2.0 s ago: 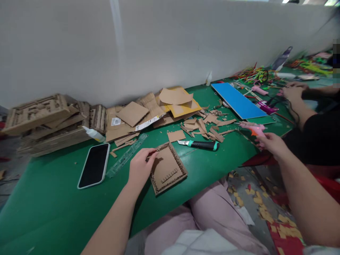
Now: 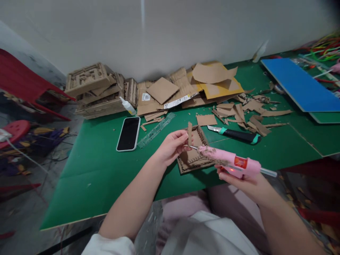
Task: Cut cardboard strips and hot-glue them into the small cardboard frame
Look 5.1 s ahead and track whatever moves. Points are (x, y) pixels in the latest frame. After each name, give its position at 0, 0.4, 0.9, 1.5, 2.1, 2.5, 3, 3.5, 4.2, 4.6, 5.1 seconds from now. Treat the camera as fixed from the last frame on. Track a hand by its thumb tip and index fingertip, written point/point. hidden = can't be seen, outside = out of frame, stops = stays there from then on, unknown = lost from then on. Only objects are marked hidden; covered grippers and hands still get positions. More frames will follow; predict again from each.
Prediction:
pink hot glue gun: (236, 163) (236, 162) (236, 162) (238, 162) (250, 159) (247, 161) (240, 164) (240, 163) (245, 158) (247, 155) (250, 154)
narrow corrugated cardboard strip: (190, 135) (190, 135) (190, 135) (191, 136) (193, 138) (192, 138) (192, 138) (193, 139) (195, 143) (196, 145) (197, 146)
left hand: (191, 135)/(189, 138) (190, 134)/(189, 137) (191, 135)/(189, 138) (193, 136)/(190, 139) (194, 138)/(192, 139) (193, 138)/(191, 138) (193, 138)/(192, 139) (194, 139)/(192, 140) (196, 143)/(193, 144) (198, 145)/(194, 147) (197, 147)/(195, 147)
right hand: (220, 173)/(218, 169) (219, 173)/(218, 170) (219, 172)/(219, 170) (219, 171)/(218, 168) (225, 168)/(223, 163) (225, 170)/(228, 175) (221, 173)/(225, 177) (222, 171)/(227, 178) (224, 165)/(230, 173) (225, 161)/(228, 167) (227, 161)/(231, 167)

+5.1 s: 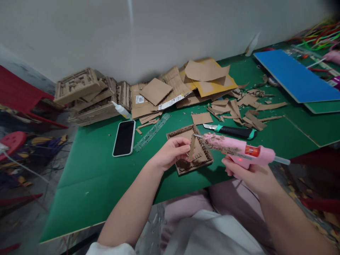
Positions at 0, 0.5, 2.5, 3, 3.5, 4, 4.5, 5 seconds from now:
pink hot glue gun: (245, 152) (246, 152) (242, 169) (241, 174) (240, 175) (242, 171) (245, 165) (249, 160)
right hand: (223, 160)/(227, 166) (223, 160)/(229, 167) (224, 173)/(233, 183) (224, 179)/(230, 184) (224, 181)/(229, 184) (224, 175)/(231, 182) (224, 171)/(230, 179) (227, 166)/(233, 176)

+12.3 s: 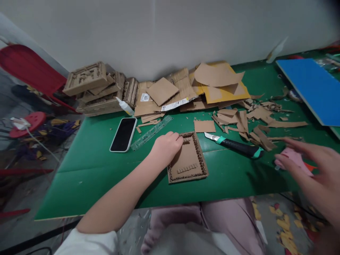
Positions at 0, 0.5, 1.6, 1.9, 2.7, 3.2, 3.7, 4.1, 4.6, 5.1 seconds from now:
left hand: (178, 143)/(177, 143) (178, 143)/(178, 145) (178, 142)/(178, 145) (178, 142)/(178, 145) (179, 142)/(179, 144) (181, 143)/(179, 143) (173, 144)/(171, 143) (175, 144)/(173, 144) (175, 144)/(173, 144) (169, 137)/(169, 138)
right hand: (265, 153)/(266, 136) (192, 131)/(189, 130) (193, 130)/(191, 131) (193, 131)/(191, 132) (188, 140)/(187, 140) (188, 140)/(187, 141) (188, 141)/(187, 141) (188, 140)/(187, 141) (188, 140)/(187, 141) (193, 130)/(192, 131)

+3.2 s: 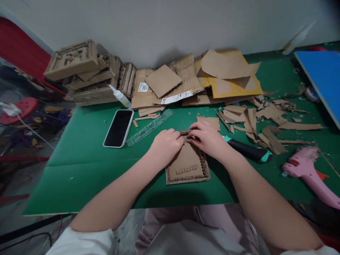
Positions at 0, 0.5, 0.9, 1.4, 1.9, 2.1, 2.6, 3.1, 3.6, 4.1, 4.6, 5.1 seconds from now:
narrow corrugated cardboard strip: (186, 139) (180, 140) (180, 140) (180, 140) (180, 140) (181, 140) (181, 140) (182, 140) (181, 140) (181, 140) (182, 140) (178, 140)
left hand: (181, 141)/(180, 141) (173, 142)/(171, 141) (175, 142)/(173, 141) (174, 142)/(173, 142) (169, 135)/(169, 135) (175, 140)/(173, 140) (177, 141)/(175, 140) (176, 141)/(174, 140) (176, 140)/(174, 140) (179, 145)/(179, 145) (184, 150)/(184, 148) (169, 140)/(173, 139)
right hand: (190, 138)/(188, 139) (190, 139)/(188, 139) (189, 139)/(189, 139) (189, 138)/(189, 139) (196, 128)/(194, 129) (192, 136)/(192, 136) (191, 138)/(190, 138) (190, 138)/(189, 139) (190, 139)/(190, 139) (193, 132)/(192, 132) (190, 139)/(189, 138) (189, 138)/(188, 135)

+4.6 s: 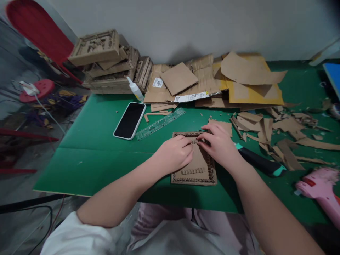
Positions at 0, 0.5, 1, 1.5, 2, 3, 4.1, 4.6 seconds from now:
pink hot glue gun: (321, 188) (321, 188) (321, 188) (321, 188) (321, 188) (323, 190) outside outside
narrow corrugated cardboard strip: (193, 171) (193, 171) (193, 171) (193, 171) (193, 171) (199, 172) (235, 236) (234, 230)
left hand: (193, 151)/(193, 149) (180, 139)/(183, 139) (180, 142)/(181, 143) (181, 142)/(182, 144) (189, 155)/(188, 155) (204, 182)/(201, 167) (236, 242)/(237, 224) (234, 233)/(233, 221)
right hand: (200, 141)/(198, 140) (200, 140)/(198, 136) (199, 139)/(198, 138) (199, 139)/(198, 139) (209, 129)/(206, 128) (331, 207)/(334, 196) unknown

